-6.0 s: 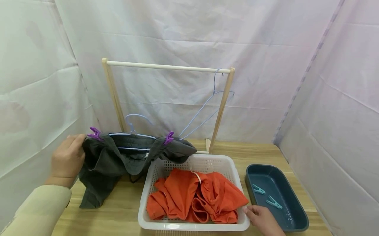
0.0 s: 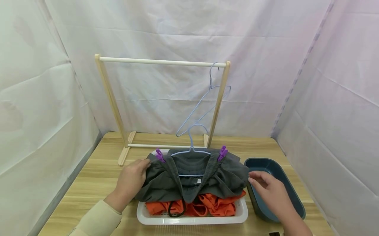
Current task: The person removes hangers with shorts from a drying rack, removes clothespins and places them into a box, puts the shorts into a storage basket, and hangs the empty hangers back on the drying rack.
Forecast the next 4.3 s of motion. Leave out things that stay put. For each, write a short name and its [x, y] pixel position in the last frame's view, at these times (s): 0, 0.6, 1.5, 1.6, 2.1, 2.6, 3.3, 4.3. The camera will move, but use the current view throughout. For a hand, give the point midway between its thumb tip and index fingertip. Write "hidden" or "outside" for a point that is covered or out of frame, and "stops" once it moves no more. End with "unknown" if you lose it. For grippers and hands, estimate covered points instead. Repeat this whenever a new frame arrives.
light blue hanger: [192, 155] [194, 159] [195, 165] [195, 165] [197, 167] stops
purple clothespin: [223, 154] [225, 159] [226, 163] [226, 163] [226, 167] [227, 168] stops
purple clothespin: [160, 156] [162, 162] [167, 170] stops
left hand: [147, 165] [149, 170] [152, 176] [152, 176] [152, 177] stops
right hand: [250, 178] [243, 170] [229, 161] [228, 162] [225, 163] [227, 165] [230, 169] [234, 167]

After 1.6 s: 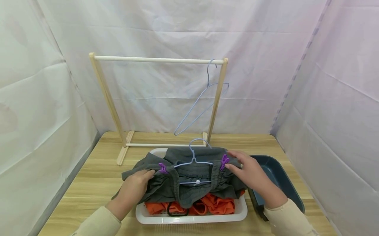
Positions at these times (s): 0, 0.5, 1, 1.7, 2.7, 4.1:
purple clothespin: [224, 161] [225, 165] [226, 166] [227, 168] [229, 167] [253, 161]
right hand: [227, 160] [224, 161] [226, 163] [229, 168] [233, 165] [252, 163]

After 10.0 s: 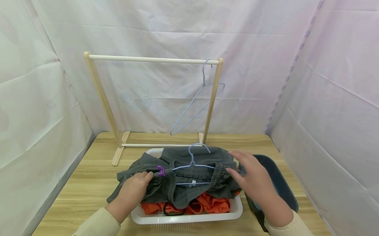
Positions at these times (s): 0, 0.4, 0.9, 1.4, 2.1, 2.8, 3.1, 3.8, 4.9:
right hand: [229, 163] [218, 166] [197, 173] [178, 175] [163, 173] [157, 172] [157, 172] [157, 173] [157, 168]

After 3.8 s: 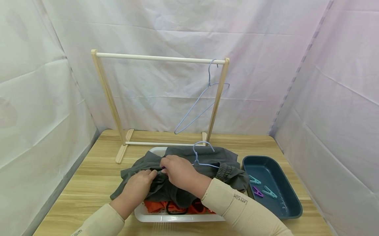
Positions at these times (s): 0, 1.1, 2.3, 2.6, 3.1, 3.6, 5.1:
purple clothespin: [163, 168] [166, 171] [172, 164] [174, 168] [182, 171] [196, 173] [239, 159]
right hand: [160, 171] [161, 167] [169, 166] [172, 170] [181, 175] [194, 177] [239, 160]

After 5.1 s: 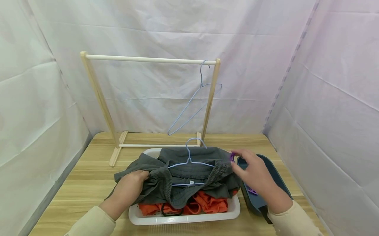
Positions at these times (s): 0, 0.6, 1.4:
purple clothespin: [232, 157] [244, 157] [251, 156]
right hand: [232, 159] [243, 157] [250, 159]

